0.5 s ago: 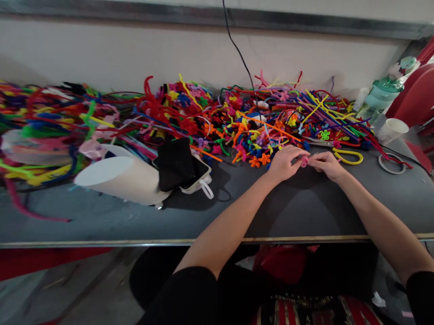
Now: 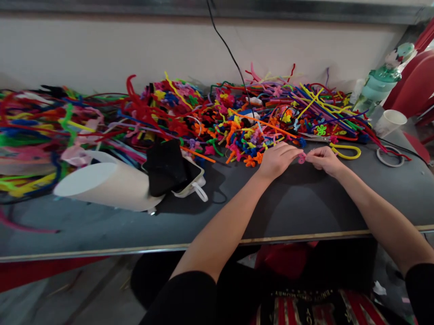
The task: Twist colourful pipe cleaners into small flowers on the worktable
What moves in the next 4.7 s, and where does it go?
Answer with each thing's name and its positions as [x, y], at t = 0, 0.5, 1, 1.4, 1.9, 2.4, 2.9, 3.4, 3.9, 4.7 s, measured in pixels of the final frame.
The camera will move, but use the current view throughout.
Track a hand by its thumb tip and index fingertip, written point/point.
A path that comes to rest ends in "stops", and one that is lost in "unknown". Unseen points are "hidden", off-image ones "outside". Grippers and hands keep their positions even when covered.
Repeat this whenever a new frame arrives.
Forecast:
left hand: [300, 154]/[303, 152] [300, 159]/[306, 160] [300, 159]/[303, 162] [300, 159]/[303, 158] [304, 161]/[295, 166] [302, 148]/[300, 158] [304, 155]/[302, 155] [301, 148]/[300, 155] [304, 148]/[302, 148] [307, 151]/[304, 154]

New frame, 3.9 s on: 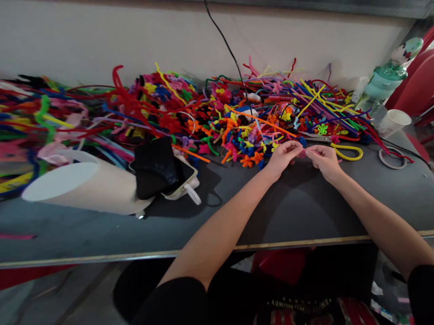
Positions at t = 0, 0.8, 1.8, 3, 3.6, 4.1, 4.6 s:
left hand: [304, 148]/[302, 149] [307, 152]/[304, 155] [306, 150]/[302, 153] [299, 154]/[302, 154] [308, 160]/[308, 163] [306, 153]/[300, 153] [304, 153]/[301, 150]

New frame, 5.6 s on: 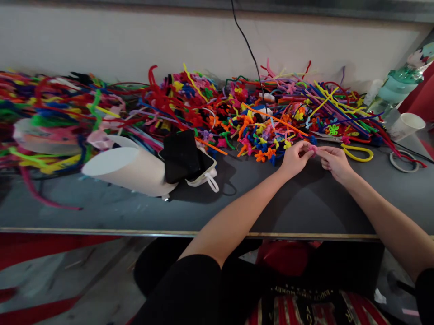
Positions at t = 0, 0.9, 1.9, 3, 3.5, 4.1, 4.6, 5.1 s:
pink pipe cleaner: [314, 150] [318, 147] [319, 160] [314, 156] stops
left hand: [316, 150]/[312, 149] [314, 144]/[313, 138] [317, 157]/[317, 155] [313, 153]/[315, 151] [315, 153]/[315, 151] [313, 151]/[310, 155] stops
right hand: [314, 150]/[314, 152] [318, 148]/[325, 154] [317, 159]/[319, 161] [311, 155]/[313, 157] [310, 152]/[313, 157] stops

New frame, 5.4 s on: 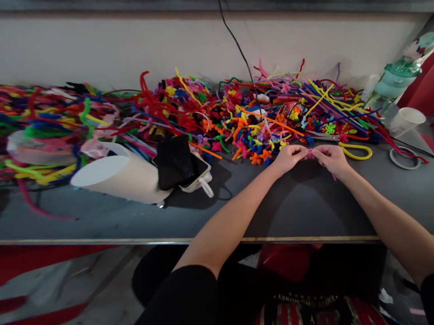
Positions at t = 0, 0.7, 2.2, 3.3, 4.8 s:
left hand: [310, 150]/[308, 158] [310, 150]/[308, 158] [309, 152]/[304, 161] [307, 146]/[307, 147] [314, 159]/[316, 160]

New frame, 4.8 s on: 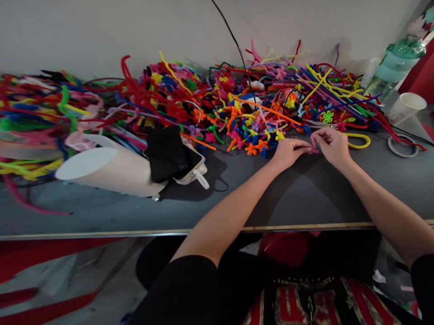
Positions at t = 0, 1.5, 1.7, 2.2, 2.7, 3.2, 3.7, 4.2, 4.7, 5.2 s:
pink pipe cleaner: [313, 145] [310, 143] [309, 143] [311, 147] [309, 145] [310, 143] [308, 142] [309, 147] [307, 153] [307, 145]
left hand: [312, 149]/[314, 150] [306, 139]/[308, 138] [308, 140]/[309, 140] [308, 144]/[308, 142] [307, 143]/[306, 143] [309, 141]/[309, 139] [307, 137]/[305, 141] [304, 143]/[309, 143] [304, 152]/[304, 154] [306, 140]/[304, 147]
right hand: [312, 135]/[311, 138] [310, 139]/[308, 148] [310, 140]/[309, 149] [311, 142]/[311, 151] [308, 141]/[308, 149] [308, 139]/[307, 145] [306, 142]/[305, 146] [309, 146]/[306, 151] [304, 156]/[307, 156] [308, 147]/[305, 149]

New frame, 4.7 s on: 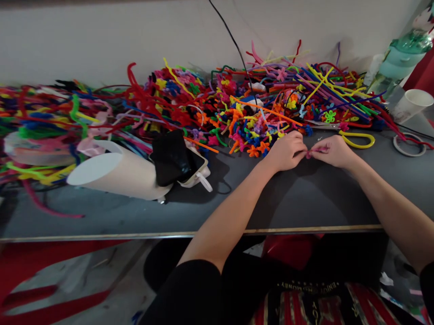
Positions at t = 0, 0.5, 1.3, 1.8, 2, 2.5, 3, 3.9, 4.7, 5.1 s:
pink pipe cleaner: [309, 154] [310, 145] [311, 140] [308, 139] [308, 138] [307, 140] [308, 138] [316, 146] [309, 141] [314, 145]
left hand: [307, 153]/[307, 155] [308, 141]/[306, 147] [311, 142]/[311, 140] [310, 140]/[309, 138] [306, 136]/[309, 136] [311, 139]/[309, 140] [309, 140]/[309, 135] [317, 149]/[313, 147] [309, 143]/[302, 143] [309, 145]/[315, 142]
right hand: [307, 157]/[309, 157] [310, 148]/[308, 150] [309, 142]/[309, 146] [309, 138]/[309, 144] [307, 138]/[307, 142] [314, 140]/[307, 141] [320, 135]/[313, 133] [313, 138]/[309, 139] [308, 143]/[307, 145] [311, 143]/[312, 148]

